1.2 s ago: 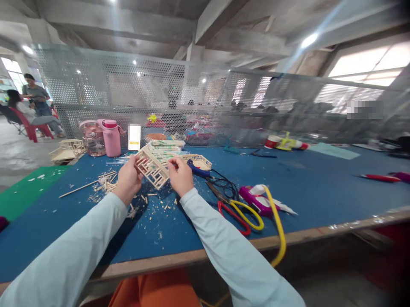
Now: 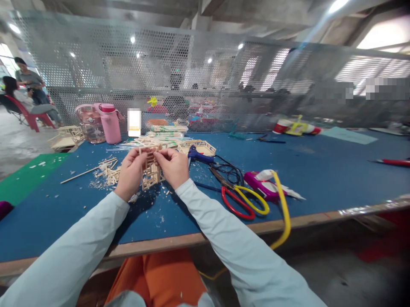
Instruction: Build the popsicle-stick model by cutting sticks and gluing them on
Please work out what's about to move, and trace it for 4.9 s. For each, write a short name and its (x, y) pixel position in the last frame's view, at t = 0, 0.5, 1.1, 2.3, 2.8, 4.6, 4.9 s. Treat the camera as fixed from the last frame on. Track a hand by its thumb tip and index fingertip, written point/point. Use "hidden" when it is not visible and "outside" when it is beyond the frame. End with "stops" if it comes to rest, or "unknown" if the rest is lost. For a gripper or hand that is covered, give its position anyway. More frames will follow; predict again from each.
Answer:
wooden stick model: (151, 169) (152, 168) (149, 166) (142, 171) stops
left hand: (150, 152)/(150, 150) (159, 160)/(149, 153) (155, 157)/(145, 151) (154, 170)/(155, 169) (153, 168)/(153, 168) (155, 168)/(156, 159) (157, 165)/(156, 155)
right hand: (154, 152)/(153, 155) (153, 153)/(153, 156) (172, 147)/(167, 142) (163, 175)/(164, 164) (164, 169)/(164, 162) (163, 165)/(161, 165) (162, 165)/(159, 165)

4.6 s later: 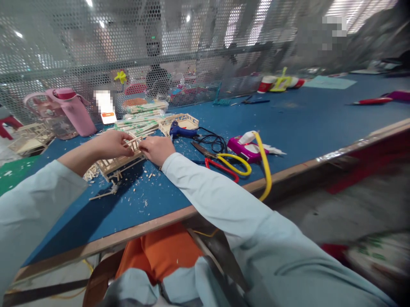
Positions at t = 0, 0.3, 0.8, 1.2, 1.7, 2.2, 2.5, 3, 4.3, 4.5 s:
wooden stick model: (122, 159) (122, 159) (125, 158) (125, 158) (122, 159) (120, 159) (120, 159) (120, 157) (120, 150) (121, 149)
left hand: (133, 153)/(135, 144) (134, 150)/(133, 139) (132, 149)/(134, 134) (131, 149)/(136, 131) (131, 155)/(135, 131) (140, 143)/(136, 137) (139, 142)/(136, 140) (122, 143)/(119, 129) (135, 160)/(128, 155) (131, 157)/(126, 152)
right hand: (142, 148)/(140, 149) (140, 148)/(139, 149) (154, 136)/(149, 132) (150, 145)/(145, 143) (140, 149)/(137, 148) (140, 149)/(138, 149) (141, 149)/(138, 149) (139, 148)/(138, 148) (141, 149)/(141, 151) (141, 149)/(141, 151)

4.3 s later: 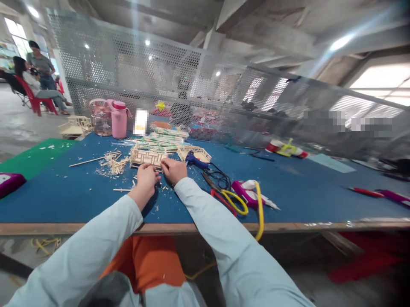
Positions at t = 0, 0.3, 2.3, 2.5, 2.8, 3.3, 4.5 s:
wooden stick model: (147, 159) (148, 158) (151, 166) (151, 166) (151, 166) (147, 165) (157, 161)
right hand: (161, 163)/(160, 165) (162, 163)/(160, 165) (182, 151)/(182, 154) (181, 150)/(181, 152) (176, 151)/(175, 153) (155, 163)/(154, 166) (156, 164)/(156, 167)

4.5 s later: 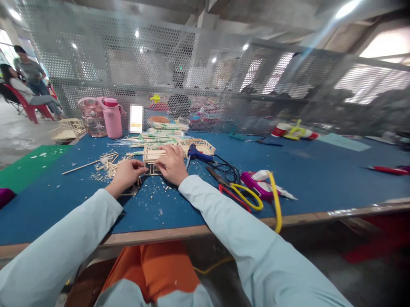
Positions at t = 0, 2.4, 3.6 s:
wooden stick model: (157, 159) hidden (164, 163)
blue hot glue gun: (199, 154) (219, 120) (261, 180)
right hand: (155, 163)/(156, 165) (214, 130)/(221, 123) (245, 180)/(241, 178)

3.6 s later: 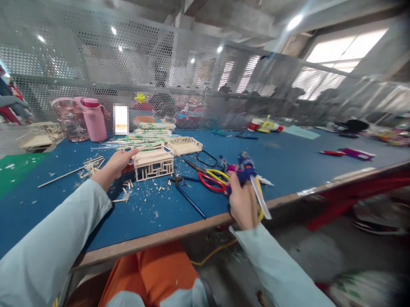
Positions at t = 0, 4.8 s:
wooden stick model: (154, 164) (161, 147)
blue hot glue gun: (244, 171) (182, 181)
right hand: (231, 173)/(227, 172) (181, 196)/(177, 198)

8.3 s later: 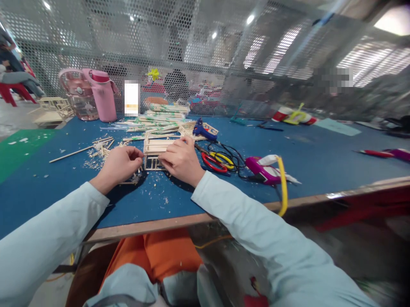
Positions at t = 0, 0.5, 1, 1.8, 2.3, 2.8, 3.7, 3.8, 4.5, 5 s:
wooden stick model: (159, 153) (159, 151) (159, 151) (160, 152) (167, 153) (167, 149) (158, 145) (159, 142) stops
left hand: (140, 160)/(143, 160) (141, 161)/(143, 161) (142, 160)/(144, 161) (139, 155)/(141, 154) (135, 145)/(131, 154) (145, 158)/(142, 161) (143, 127)/(148, 137) (145, 126)/(149, 137) (145, 127)/(152, 137) (145, 128)/(153, 138)
right hand: (158, 157)/(161, 161) (156, 157)/(159, 162) (157, 156)/(159, 160) (166, 152)/(162, 152) (194, 129)/(196, 134) (186, 136)/(187, 146) (168, 144)/(166, 142) (165, 144)/(165, 139) (165, 146)/(159, 141) (165, 148)/(160, 144)

